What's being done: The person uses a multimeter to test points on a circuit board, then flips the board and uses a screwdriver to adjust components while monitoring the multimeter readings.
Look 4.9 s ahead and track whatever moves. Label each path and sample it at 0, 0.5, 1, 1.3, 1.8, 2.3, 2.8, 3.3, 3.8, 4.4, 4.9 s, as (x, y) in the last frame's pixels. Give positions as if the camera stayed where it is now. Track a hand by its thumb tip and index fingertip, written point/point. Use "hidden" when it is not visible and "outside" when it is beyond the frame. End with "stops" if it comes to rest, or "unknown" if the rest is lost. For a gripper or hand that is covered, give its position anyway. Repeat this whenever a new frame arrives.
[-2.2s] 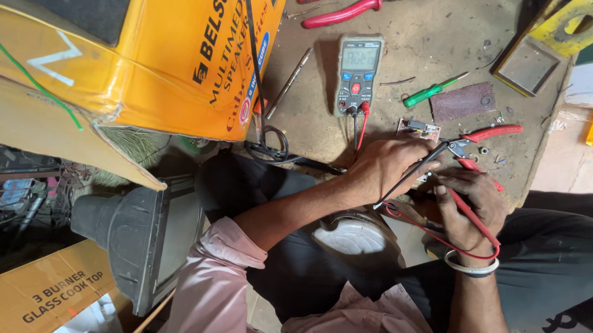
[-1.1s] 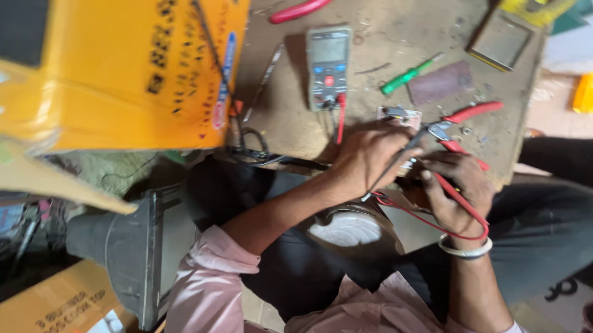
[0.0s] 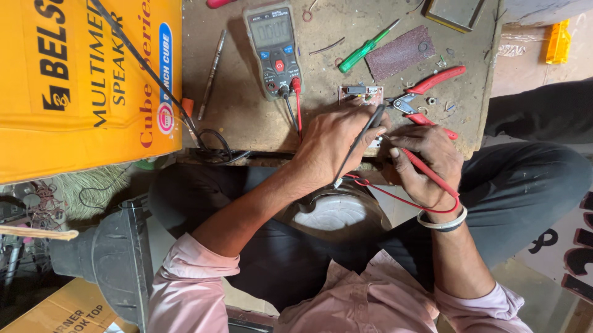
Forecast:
small circuit board: (361, 104) (361, 104) (361, 104) (361, 104) (361, 104) (361, 104) (361, 104) (361, 104) (361, 104) (361, 104) (376, 122)
black multimeter probe: (369, 125) (366, 115) (369, 116) (371, 119) (365, 116) (336, 102) (343, 99) (353, 105) (345, 107) (355, 114) (360, 121)
red multimeter probe: (424, 168) (420, 167) (421, 165) (420, 164) (423, 165) (440, 153) (419, 129) (412, 128) (411, 129) (408, 132) (403, 134)
left hand: (381, 129)/(382, 120) (378, 126)/(380, 117) (380, 126)/(381, 117) (381, 128)/(384, 115) (380, 125)/(383, 117) (362, 98)/(366, 80) (365, 97)/(366, 80) (373, 103)/(377, 85) (367, 101)/(369, 86) (371, 106)/(378, 87) (378, 111)/(384, 91)
right hand: (392, 148)/(397, 140) (391, 151)/(397, 141) (391, 152)/(394, 139) (391, 152)/(394, 139) (393, 154)/(398, 140) (433, 146)/(427, 122) (416, 139)/(423, 122) (410, 140)/(414, 120) (409, 142)/(414, 121) (402, 146)/(410, 125) (396, 149)/(406, 127)

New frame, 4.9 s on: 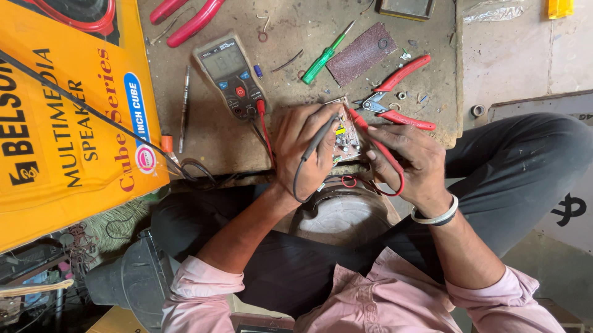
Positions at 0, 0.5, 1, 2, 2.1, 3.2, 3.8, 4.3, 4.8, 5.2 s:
black multimeter probe: (320, 136) (308, 131) stops
red multimeter probe: (372, 138) (372, 139) (387, 137) (380, 139) (378, 135) (375, 133) (380, 137) (377, 139) (378, 140) (381, 142)
right hand: (368, 153)/(372, 131) (372, 153)/(374, 131) (385, 155)/(389, 133) (377, 151)/(377, 129) (376, 150)/(377, 128) (374, 144)/(376, 127) (377, 152)/(380, 134) stops

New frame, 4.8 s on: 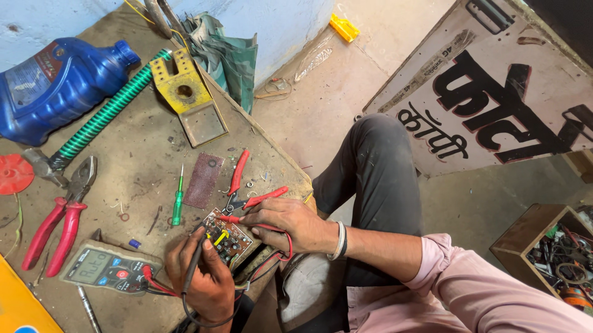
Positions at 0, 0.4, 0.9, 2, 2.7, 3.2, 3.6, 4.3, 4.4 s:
red multimeter probe: (248, 223) (251, 223) (247, 221) (248, 218) (254, 223) (271, 231) stops
right hand: (256, 234)/(244, 222) (257, 234)/(245, 221) (256, 233)/(245, 220) (257, 230)/(246, 217) (258, 233)/(251, 221) (273, 234)/(263, 231) (269, 231)/(261, 230) stops

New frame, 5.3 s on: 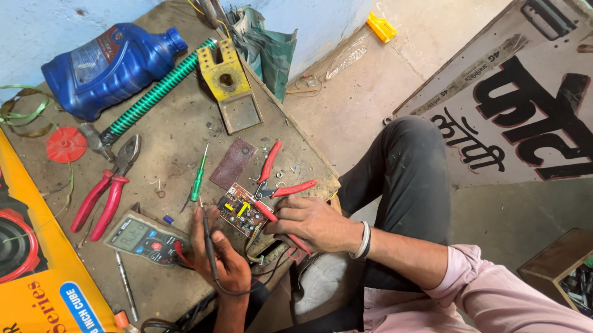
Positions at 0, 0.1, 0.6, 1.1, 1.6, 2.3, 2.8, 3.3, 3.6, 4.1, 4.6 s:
small circuit board: (244, 210) (243, 210) (253, 220) (243, 214) (250, 228) (259, 234) (243, 205) (228, 220) (227, 224) (233, 222) (228, 225)
black multimeter probe: (209, 245) (208, 245) (209, 250) (199, 245) (187, 225) (194, 240) (200, 216) (190, 244) (188, 249) stops
red multimeter probe: (275, 220) (275, 219) (277, 220) (251, 188) (249, 203) (254, 212) (289, 197) (278, 227) (278, 229) (281, 222) (275, 232)
left hand: (214, 232)/(197, 210) (215, 233)/(199, 211) (217, 237)/(207, 214) (210, 238)/(198, 221) (167, 198)/(166, 193) (192, 229)/(184, 220) (216, 206)/(212, 195) (210, 225)/(206, 218) (206, 230)/(203, 223) stops
right hand: (286, 246)/(267, 230) (285, 248)/(267, 232) (278, 248)/(272, 237) (245, 226)/(238, 200) (263, 244)/(244, 217) (281, 256)/(251, 228) (293, 209)/(279, 184) (263, 230)/(251, 219) (258, 231)/(250, 220) (265, 226)/(262, 210) (260, 237)/(253, 229)

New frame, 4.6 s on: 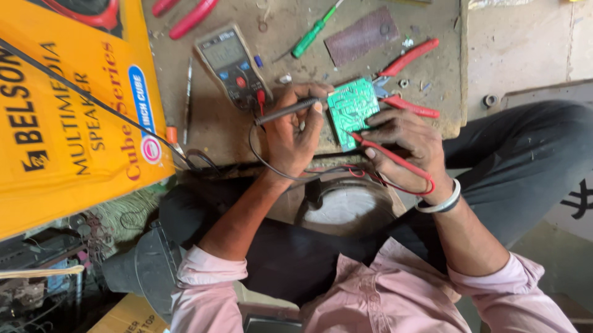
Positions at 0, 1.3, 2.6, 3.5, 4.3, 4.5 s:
red multimeter probe: (389, 155) (393, 144) (396, 145) (411, 148) (404, 146) (403, 145)
right hand: (367, 149)/(367, 136) (373, 137)/(379, 126) (376, 133)/(381, 124) (390, 133)/(389, 129) (382, 131)/(383, 124) (380, 130)/(382, 124)

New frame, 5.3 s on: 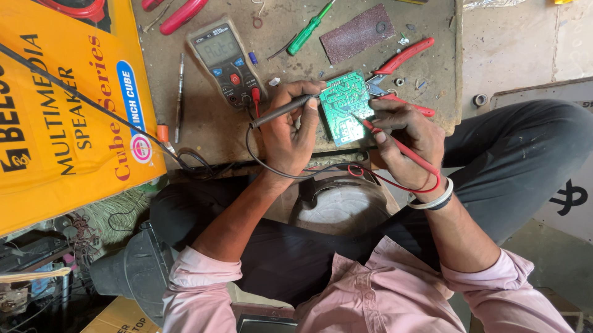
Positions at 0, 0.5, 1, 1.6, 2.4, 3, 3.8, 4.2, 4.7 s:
red multimeter probe: (399, 145) (410, 140) (402, 137) (401, 137) (402, 150) (397, 153) stops
right hand: (377, 131)/(382, 126) (390, 122)/(392, 120) (382, 122)/(386, 116) (381, 125)/(384, 117) (378, 139)/(379, 132) (374, 143)/(376, 134) (371, 153)/(371, 146) stops

